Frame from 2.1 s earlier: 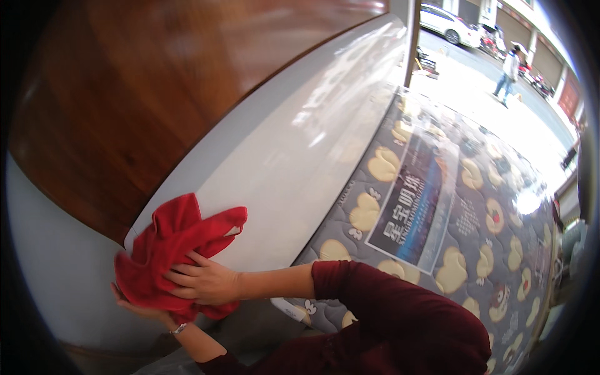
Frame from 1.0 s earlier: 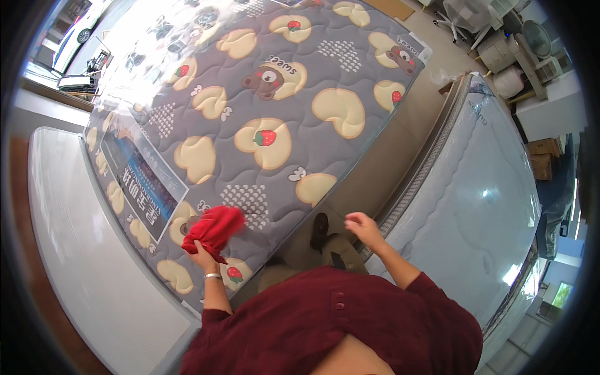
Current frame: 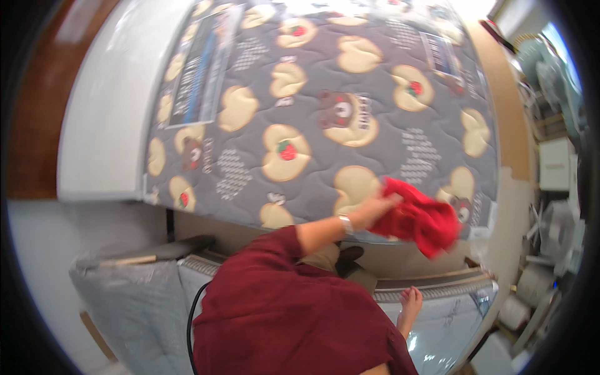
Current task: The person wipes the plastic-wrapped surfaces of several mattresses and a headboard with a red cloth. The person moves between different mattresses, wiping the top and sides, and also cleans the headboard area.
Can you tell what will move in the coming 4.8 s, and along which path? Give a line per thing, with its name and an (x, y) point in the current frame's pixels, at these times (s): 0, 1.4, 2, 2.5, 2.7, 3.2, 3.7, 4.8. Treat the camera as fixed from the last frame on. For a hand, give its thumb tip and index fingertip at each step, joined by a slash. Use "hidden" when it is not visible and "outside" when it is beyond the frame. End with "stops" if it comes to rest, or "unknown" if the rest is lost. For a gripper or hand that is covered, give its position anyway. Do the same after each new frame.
red cloth: (420, 217) (468, 209) (476, 203) (474, 129) (469, 94) (456, 43) (445, 19) outside
left hand: (400, 196)/(396, 184) (481, 203)/(473, 197) (487, 207)/(484, 195) (485, 137)/(477, 124) (481, 104)/(473, 91) (468, 52)/(459, 40) (454, 32)/(449, 23) outside
right hand: (413, 291)/(413, 288) (498, 292)/(496, 291) (534, 230)/(532, 230) (535, 198)/(533, 197) (535, 171)/(534, 171) (522, 100)/(520, 101) (457, 19)/(452, 19) outside

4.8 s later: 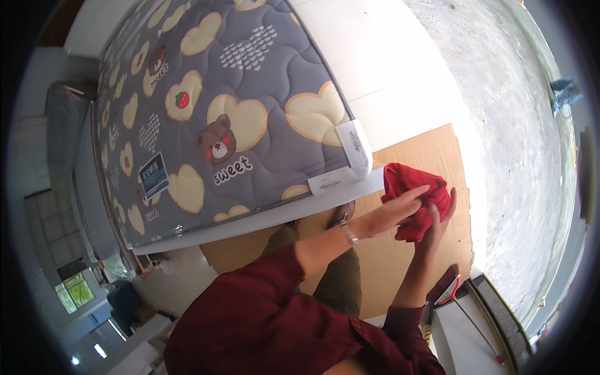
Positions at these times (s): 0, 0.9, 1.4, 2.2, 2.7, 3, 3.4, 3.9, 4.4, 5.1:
red cloth: (415, 197) (372, 170) (175, 158) (401, 158) (209, 115) (179, 159) (232, 228) (380, 190) (290, 134) (306, 77)
left hand: (417, 202)/(425, 186) (359, 174)/(362, 159) (175, 177)/(164, 164) (394, 164)/(396, 161) (194, 133)/(186, 124) (172, 182)/(169, 174) (237, 245)/(240, 245) (349, 182)/(353, 176) (276, 167)/(265, 154) (328, 98)/(321, 87)
right hand: (427, 204)/(452, 187) (382, 175)/(382, 160) (192, 164)/(181, 163) (419, 159)/(417, 167) (262, 115)/(249, 108) (196, 161)/(190, 161) (238, 230)/(236, 230) (409, 167)/(408, 166) (357, 184)/(346, 171) (460, 171)/(455, 164)

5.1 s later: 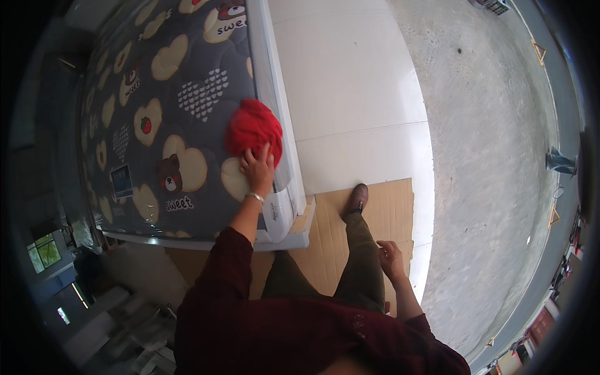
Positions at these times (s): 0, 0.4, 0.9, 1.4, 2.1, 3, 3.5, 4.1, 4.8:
red cloth: (254, 131) (253, 115) (272, 144) (255, 42) outside (211, 7) outside (177, 13) outside
left hand: (270, 155)/(266, 143) (266, 151)/(262, 142) (269, 146)/(264, 139) (249, 47)/(244, 44) (224, 7)/(220, 11) (220, 71)/(207, 82) (224, 71)/(208, 82) (215, 75)/(204, 87) outside
right hand: (381, 249)/(379, 242) (408, 222)/(405, 217) (364, 180)/(361, 176) (330, 95)/(326, 94) outside (208, 10)/(198, 12) outside (186, 20)/(178, 21) outside

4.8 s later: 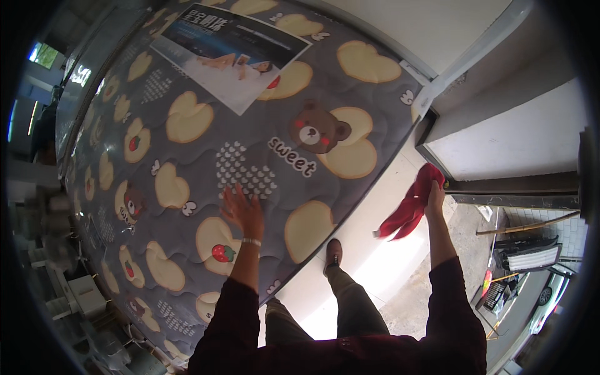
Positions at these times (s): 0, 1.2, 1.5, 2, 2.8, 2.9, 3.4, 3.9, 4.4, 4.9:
red cloth: (414, 201) (407, 111) (440, 119) (276, 116) (264, 60) (301, 54) (424, 132) (374, 84) (259, 58) (277, 27)
left hand: (254, 196)/(237, 185) (279, 186)/(262, 175) (259, 178)/(247, 175) (232, 170)/(218, 170) (231, 173)/(215, 172) (229, 173)/(215, 171) (223, 174)/(210, 172) (245, 114)/(231, 108) (247, 122)/(233, 116) (247, 123)/(233, 122)
right hand: (435, 178)/(429, 177) (416, 96)/(423, 87) (442, 97)/(441, 98) (273, 135)/(266, 112) (265, 54)/(263, 41) (305, 48)/(306, 35) (436, 126)/(441, 129) (382, 59)/(368, 63) (236, 62)/(234, 55) (260, 8)/(266, 1)

